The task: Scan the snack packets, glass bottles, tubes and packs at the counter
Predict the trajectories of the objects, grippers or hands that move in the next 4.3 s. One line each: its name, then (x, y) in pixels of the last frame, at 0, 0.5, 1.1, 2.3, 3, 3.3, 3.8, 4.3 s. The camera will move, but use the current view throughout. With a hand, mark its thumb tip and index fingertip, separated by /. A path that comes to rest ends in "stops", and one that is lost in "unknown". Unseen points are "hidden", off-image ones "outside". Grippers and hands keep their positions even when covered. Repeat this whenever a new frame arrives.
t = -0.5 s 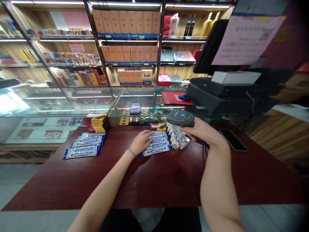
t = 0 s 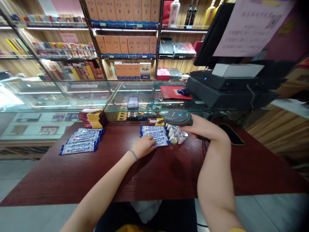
black handheld barcode scanner: (178, 118) (167, 112) (131, 131) (122, 140) (124, 140) (144, 133) (175, 136) (175, 132)
blue and white snack packet: (157, 144) (130, 124) (104, 133) (77, 143) (85, 143) hidden hidden hidden
left hand: (156, 147)/(157, 146) (135, 124)/(137, 125) (113, 130)/(116, 129) (78, 144)/(82, 140) (87, 141)/(91, 136) (116, 134)/(119, 129) (156, 142)/(158, 135) (152, 137)/(152, 138)
right hand: (179, 129)/(176, 122) (166, 123)/(165, 114) (133, 140)/(133, 131) (123, 150)/(124, 139) (127, 149)/(128, 139) (145, 143)/(145, 130) (174, 146)/(174, 131) (173, 142)/(173, 129)

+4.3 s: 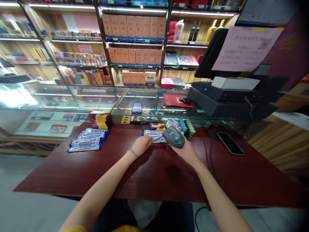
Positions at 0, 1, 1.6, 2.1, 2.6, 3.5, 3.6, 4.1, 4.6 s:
black handheld barcode scanner: (174, 137) (150, 140) (137, 141) (125, 146) (125, 146) (161, 136) (165, 136) (177, 138) (170, 136)
blue and white snack packet: (156, 140) (130, 136) (105, 135) (86, 143) (88, 143) hidden hidden hidden hidden
blue and white snack packet: (157, 138) (157, 138) (157, 138) (157, 138) (157, 138) (157, 138) (157, 138) (158, 140) (141, 136)
left hand: (152, 140)/(153, 142) (128, 135)/(131, 135) (102, 138)/(106, 132) (81, 148)/(88, 143) (82, 148)/(89, 142) (142, 138)/(144, 131) (147, 139)/(150, 133) (155, 143)/(158, 142) (142, 134)/(143, 135)
right hand: (172, 146)/(172, 133) (150, 149)/(150, 138) (138, 150)/(139, 140) (127, 154)/(128, 146) (127, 154)/(127, 146) (160, 145)/(160, 132) (165, 145)/(165, 133) (176, 147)/(177, 133) (168, 145)/(170, 131)

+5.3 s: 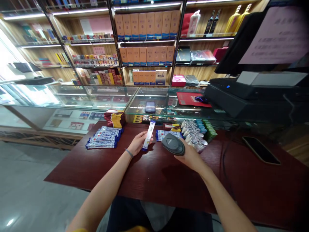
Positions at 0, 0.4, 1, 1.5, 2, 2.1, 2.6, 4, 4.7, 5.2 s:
black handheld barcode scanner: (173, 144) (170, 144) (159, 141) (160, 140) (172, 136) (175, 135) (199, 140) (177, 143) (168, 141) (153, 141)
blue and white snack packet: (149, 135) (142, 131) (110, 129) (113, 129) hidden hidden hidden hidden hidden hidden
blue and white snack packet: hidden hidden hidden hidden hidden hidden (173, 139) (152, 135) (131, 123) (110, 129)
left hand: (149, 134)/(150, 133) (143, 129)/(142, 125) (107, 130)/(112, 126) (109, 129)/(117, 126) (126, 129)/(129, 125) (132, 129)/(134, 125) (169, 142)/(172, 137) (152, 134)/(154, 134) (132, 125)/(131, 121) (108, 131)/(112, 127)
right hand: (174, 154)/(174, 142) (171, 152)/(171, 141) (160, 149)/(160, 138) (161, 148)/(161, 137) (172, 145)/(172, 132) (175, 145)/(175, 132) (195, 149)/(196, 136) (178, 153)/(178, 141) (170, 150)/(169, 138) (155, 149)/(154, 139)

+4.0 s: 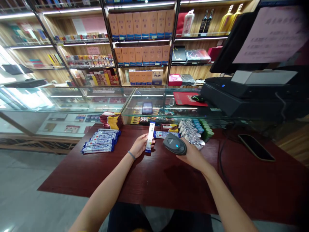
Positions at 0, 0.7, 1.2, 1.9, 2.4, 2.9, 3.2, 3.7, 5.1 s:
black handheld barcode scanner: (175, 144) (166, 143) (151, 143) (148, 143) (160, 138) (181, 135) (192, 134) (192, 134) (167, 145)
blue and white snack packet: (150, 137) (128, 126) (107, 133) (110, 133) hidden hidden hidden hidden hidden
blue and white snack packet: (162, 137) (162, 137) (162, 137) (162, 137) (162, 137) (162, 137) (162, 137) (171, 137) (140, 130)
left hand: (150, 136)/(151, 136) (129, 128)/(128, 123) (105, 134)/(109, 130) (105, 135)/(110, 131) (120, 130)/(121, 123) (156, 136)/(158, 128) (166, 138)/(168, 133) (164, 138)/(167, 135) (139, 135)/(140, 131)
right hand: (177, 154)/(176, 143) (168, 152)/(167, 140) (153, 152)/(152, 141) (151, 152)/(149, 141) (160, 146)/(159, 134) (181, 145)/(178, 132) (190, 144)/(187, 134) (189, 143)/(188, 134) (167, 154)/(167, 143)

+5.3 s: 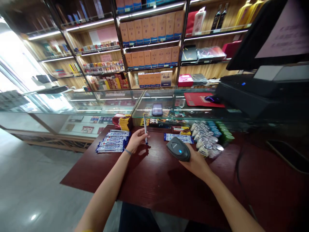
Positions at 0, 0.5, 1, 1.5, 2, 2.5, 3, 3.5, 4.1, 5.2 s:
black handheld barcode scanner: (179, 149) (171, 151) (168, 154) (170, 152) (188, 140) (206, 135) (206, 136) (194, 141) (182, 147) (168, 153)
blue and white snack packet: (145, 130) (121, 134) (118, 134) (119, 134) hidden hidden hidden hidden hidden hidden
blue and white snack packet: (180, 139) (180, 139) (180, 139) (180, 139) (180, 139) (180, 139) (182, 140) (162, 135) (155, 135) (114, 136)
left hand: (148, 134)/(147, 130) (117, 137)/(120, 132) (109, 140)/(116, 134) (111, 139)/(118, 132) (155, 136)/(159, 130) (177, 142)/(179, 137) (177, 141)/(177, 141) (160, 136)/(162, 136) (153, 137)/(156, 136) (111, 139)/(114, 133)
right hand: (179, 158)/(179, 147) (172, 159)/(172, 150) (168, 162)/(170, 155) (170, 160)/(171, 152) (186, 150)/(186, 137) (200, 144)/(202, 137) (200, 143)/(202, 137) (190, 149)/(192, 139) (182, 157)/(182, 146) (169, 164)/(169, 153)

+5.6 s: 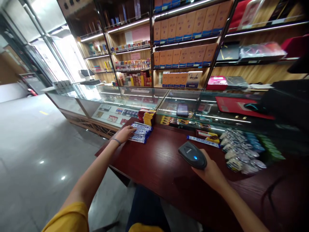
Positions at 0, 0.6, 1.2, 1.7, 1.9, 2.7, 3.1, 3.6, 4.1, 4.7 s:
black handheld barcode scanner: (193, 155) (212, 149) (248, 146) (249, 146) (249, 146) (209, 153) (210, 152) (203, 149) (190, 152) (207, 148)
blue and white snack packet: (203, 142) (203, 142) (203, 142) (214, 146) (204, 134) (181, 134) (180, 133) (153, 119) (142, 126) hidden
left hand: (135, 133)/(138, 130) (153, 129)/(155, 123) (200, 143)/(206, 140) (202, 145)/(204, 145) (194, 136)/(197, 137) (179, 136)/(179, 135) (178, 133)/(177, 133) (152, 124)/(152, 120) (138, 128)/(142, 125) (156, 126)/(159, 122)
right hand: (192, 164)/(194, 155) (207, 157)/(210, 147) (237, 152)/(242, 149) (239, 152)/(244, 148) (236, 152)/(242, 147) (207, 163)/(208, 151) (208, 161)/(211, 153) (201, 158)/(204, 150) (190, 161)/(193, 151) (205, 156)/(207, 147)

